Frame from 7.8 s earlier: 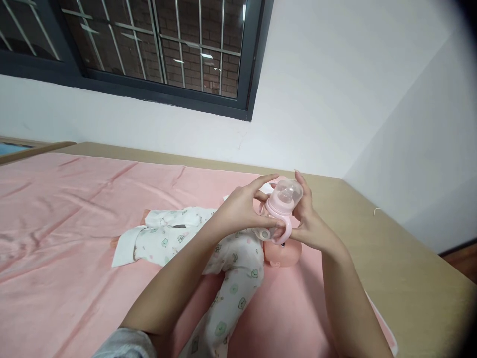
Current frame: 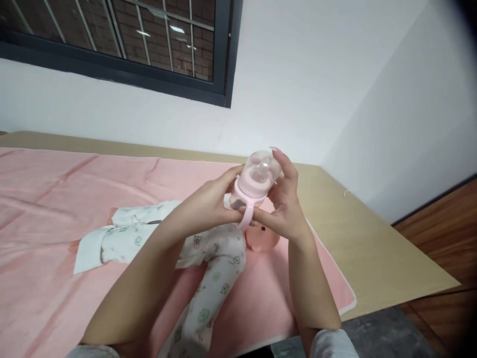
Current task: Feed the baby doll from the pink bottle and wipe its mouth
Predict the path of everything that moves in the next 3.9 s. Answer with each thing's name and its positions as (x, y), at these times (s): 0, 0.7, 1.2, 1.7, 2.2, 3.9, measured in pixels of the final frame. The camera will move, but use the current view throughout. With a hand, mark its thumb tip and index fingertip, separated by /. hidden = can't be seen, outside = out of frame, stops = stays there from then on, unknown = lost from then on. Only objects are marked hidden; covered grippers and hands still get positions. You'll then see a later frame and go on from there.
pink baby bottle: (249, 192) (236, 192) (241, 193) (241, 192) (201, 175) (158, 188)
clear bottle cap: (262, 168) (257, 183) (256, 187) (257, 184) (283, 183) hidden
left hand: (249, 215)/(258, 177) (231, 206)/(249, 172) (226, 200)/(248, 178) (226, 200)/(247, 178) (200, 188)/(202, 167) (161, 195)/(144, 173)
right hand: (240, 219)/(271, 151) (265, 205)/(261, 170) (245, 202)/(252, 174) (248, 198)/(256, 170) (275, 188)/(282, 175) unknown

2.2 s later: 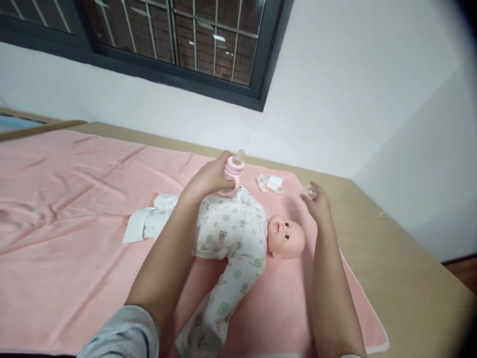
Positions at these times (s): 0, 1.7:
pink baby bottle: (233, 173) (191, 180)
left hand: (232, 185)/(236, 166) (195, 187)/(183, 165)

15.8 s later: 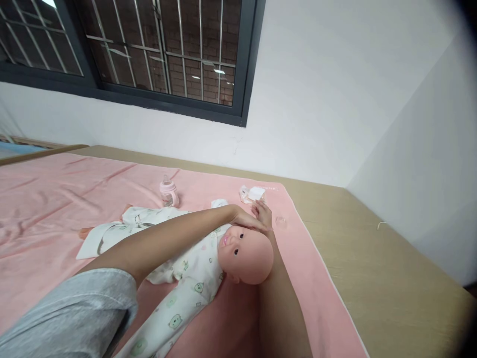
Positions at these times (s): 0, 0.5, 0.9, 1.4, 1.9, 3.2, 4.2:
baby doll in white onesie: (186, 264) (191, 266) (178, 224) stops
white wipe: (256, 193) (256, 193) (256, 193) (265, 195) (252, 230) (240, 246) (240, 243)

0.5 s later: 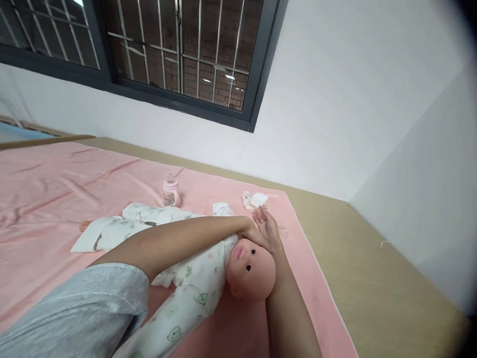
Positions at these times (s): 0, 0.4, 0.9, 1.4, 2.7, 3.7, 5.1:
baby doll in white onesie: (188, 271) (179, 226) stops
white wipe: (259, 199) (259, 199) (269, 203) (255, 238) (240, 254) (240, 251) (245, 252)

